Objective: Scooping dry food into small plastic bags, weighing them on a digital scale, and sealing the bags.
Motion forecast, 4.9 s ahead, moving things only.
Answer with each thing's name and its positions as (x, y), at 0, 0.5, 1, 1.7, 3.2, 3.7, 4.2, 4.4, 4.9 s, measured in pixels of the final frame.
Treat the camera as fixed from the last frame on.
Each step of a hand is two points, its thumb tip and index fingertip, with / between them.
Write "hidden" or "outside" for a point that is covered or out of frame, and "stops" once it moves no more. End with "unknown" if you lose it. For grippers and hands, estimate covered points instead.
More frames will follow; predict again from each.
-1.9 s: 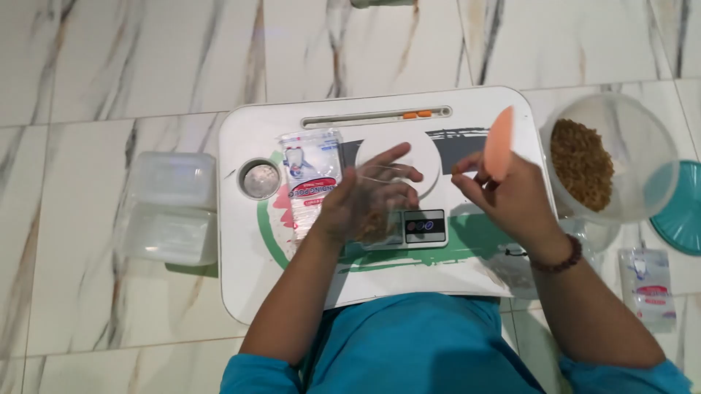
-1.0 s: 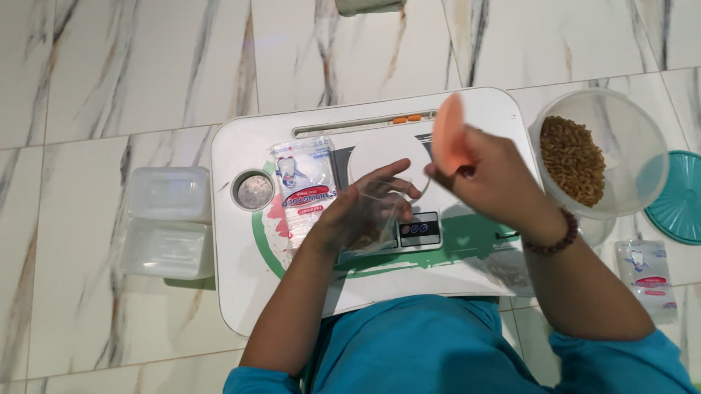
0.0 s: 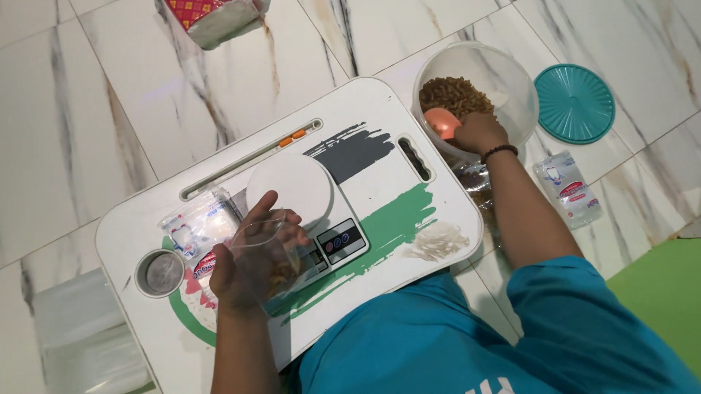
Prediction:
orange plastic scoop: (448, 125) (446, 120) (448, 118) (459, 95) (59, 338) (381, 119) (439, 146) (420, 180) (420, 180)
clear pouch with dry food: (269, 257) (270, 261) (268, 260) (263, 264) (262, 269) (267, 273) (267, 269) (264, 261) (271, 245)
left hand: (211, 247)/(272, 194) (213, 248)/(274, 193) (213, 247)/(273, 193) (227, 257)/(275, 196) (205, 238)/(279, 203) (200, 250)/(276, 196) (201, 250)/(270, 193) (205, 241)/(261, 190) (193, 250)/(245, 179)
right hand: (463, 129)/(463, 139) (463, 124)/(464, 130) (463, 119)/(466, 134) (497, 102)/(492, 108) (276, 197)/(259, 182) (445, 100)/(443, 83) (437, 128)/(444, 112) (437, 97)/(434, 83) (292, 248)/(285, 230)

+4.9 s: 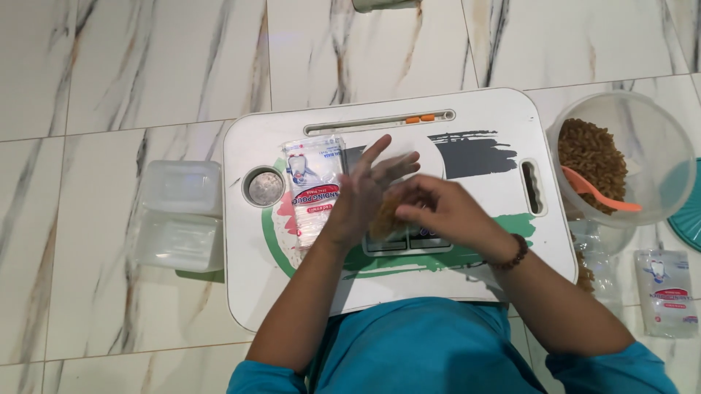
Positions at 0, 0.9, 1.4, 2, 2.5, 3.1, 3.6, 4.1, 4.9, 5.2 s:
clear pouch with dry food: (389, 202) (406, 158) (405, 162) (417, 158) (408, 162) (407, 160) (407, 160) (429, 154) (429, 203) (433, 203)
left hand: (334, 176)/(388, 136) (405, 190)/(399, 190) (405, 189)/(401, 179) (390, 177)/(377, 151) (353, 157)/(351, 150) (349, 154)/(347, 147) (350, 156)/(348, 147) (354, 158)/(351, 149) (409, 216)/(417, 213) (407, 219)/(414, 209)
right hand: (399, 214)/(396, 196) (416, 192)/(417, 165) (411, 192)/(410, 167) (435, 157)/(430, 150) (426, 159)/(435, 155) (461, 132)/(450, 134) (439, 140)/(440, 135) (453, 144)/(452, 143) (489, 211)/(389, 152) (488, 217)/(415, 152)

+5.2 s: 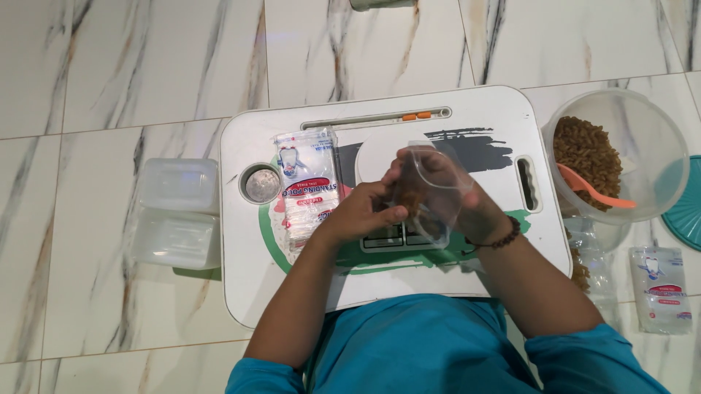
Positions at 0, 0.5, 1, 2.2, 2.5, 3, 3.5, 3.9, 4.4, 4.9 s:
clear pouch with dry food: (425, 197) (553, 160) (608, 176) (630, 180) (645, 176) (430, 195) (400, 162) (401, 160) (410, 164) (404, 162)
left hand: (400, 214)/(408, 204) (373, 167)/(386, 161) (348, 163)/(363, 155) (346, 163)/(362, 156) (351, 163)/(365, 154) (417, 228)/(420, 204) (392, 186)/(390, 170) (398, 194)/(393, 179) (350, 153)/(352, 147) (342, 153)/(350, 151)
right hand: (477, 209)/(405, 147) (535, 183)/(546, 121) (590, 187)/(627, 162) (614, 179)/(645, 172) (654, 176)/(662, 130) (475, 183)/(426, 152) (403, 198)/(404, 179) (403, 188)/(405, 175) (422, 177)/(429, 152) (441, 156)/(453, 139)

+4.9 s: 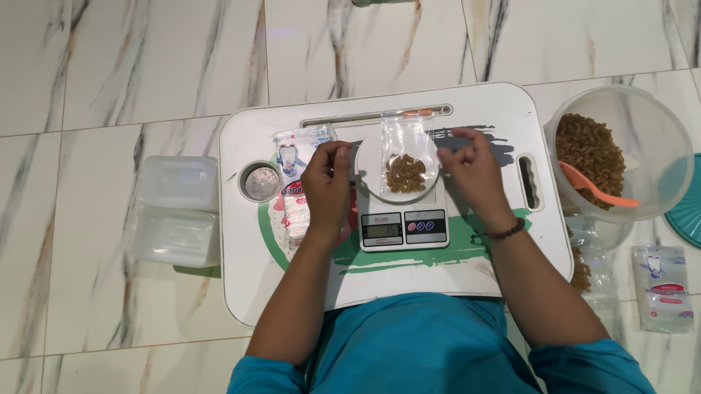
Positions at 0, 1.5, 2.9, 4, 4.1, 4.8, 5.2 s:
clear pouch with dry food: (406, 159) (406, 159) (406, 190) outside (691, 284) (598, 345) (598, 331)
left hand: (343, 148)/(351, 146) (342, 147)/(352, 146) (411, 205)/(410, 183) (349, 189)/(351, 159) (346, 190)/(352, 159) (344, 198)/(362, 171) (342, 182)/(345, 168)
right hand: (443, 151)/(456, 134) (463, 133)/(461, 125) (417, 196)/(415, 186) outside outside (605, 325)/(598, 323) (677, 274)/(667, 292)

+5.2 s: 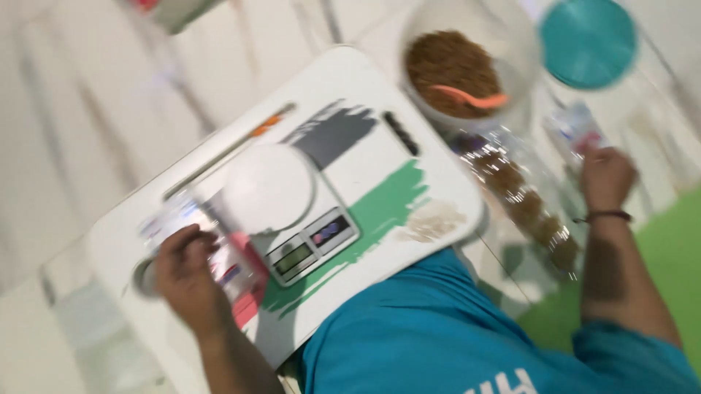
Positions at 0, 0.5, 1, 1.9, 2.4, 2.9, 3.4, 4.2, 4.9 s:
printed pack of plastic pouches: (199, 250) (180, 239) (224, 215) (266, 187) (263, 188) (263, 188) (261, 189) (256, 216) (138, 275)
left hand: (200, 245)/(194, 230) (228, 257)/(166, 246) (256, 265)/(193, 248) (266, 255)/(240, 232) (269, 251)/(255, 238) (271, 254)/(254, 233) (257, 259)/(255, 262) (241, 267)/(249, 268) (156, 303)/(164, 301)
right hand: (590, 139)/(591, 158) (272, 197)/(265, 189) (252, 220)/(225, 169) (298, 127)/(240, 156) (296, 129)/(240, 159) (302, 132)/(237, 163) (313, 118)/(260, 135) (294, 172)/(265, 170) (263, 172)/(241, 170)

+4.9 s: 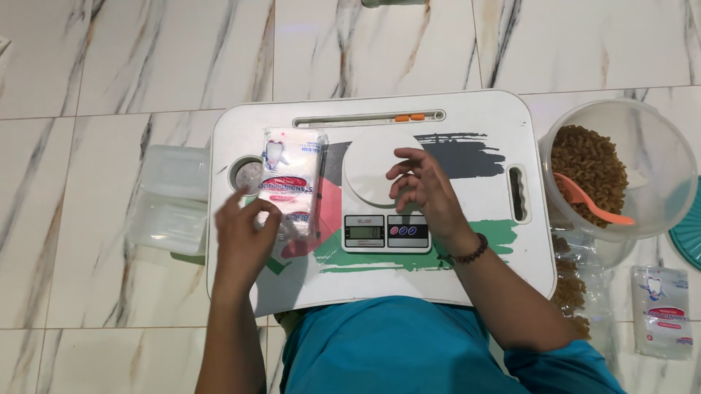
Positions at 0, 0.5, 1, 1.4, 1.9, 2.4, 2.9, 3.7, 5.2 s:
empty clear pouch: (274, 219) (354, 186) (361, 194) (360, 198) (360, 198) (357, 199) (357, 195) (356, 202) (373, 209)
left hand: (277, 212)/(278, 214) (351, 213)/(347, 199) (380, 226)/(376, 203) (379, 225)/(374, 204) (372, 224)/(370, 201) (365, 223)/(365, 198) (367, 222)/(362, 197) (364, 229)/(367, 238) (380, 226)/(374, 171)
right hand: (429, 163)/(398, 150) (380, 208)/(377, 201) (377, 212)/(380, 219) (380, 212)/(382, 222) (376, 213)/(376, 224) (370, 215)/(375, 242) (371, 222)/(376, 235) (371, 224)/(380, 242) (383, 210)/(373, 208)

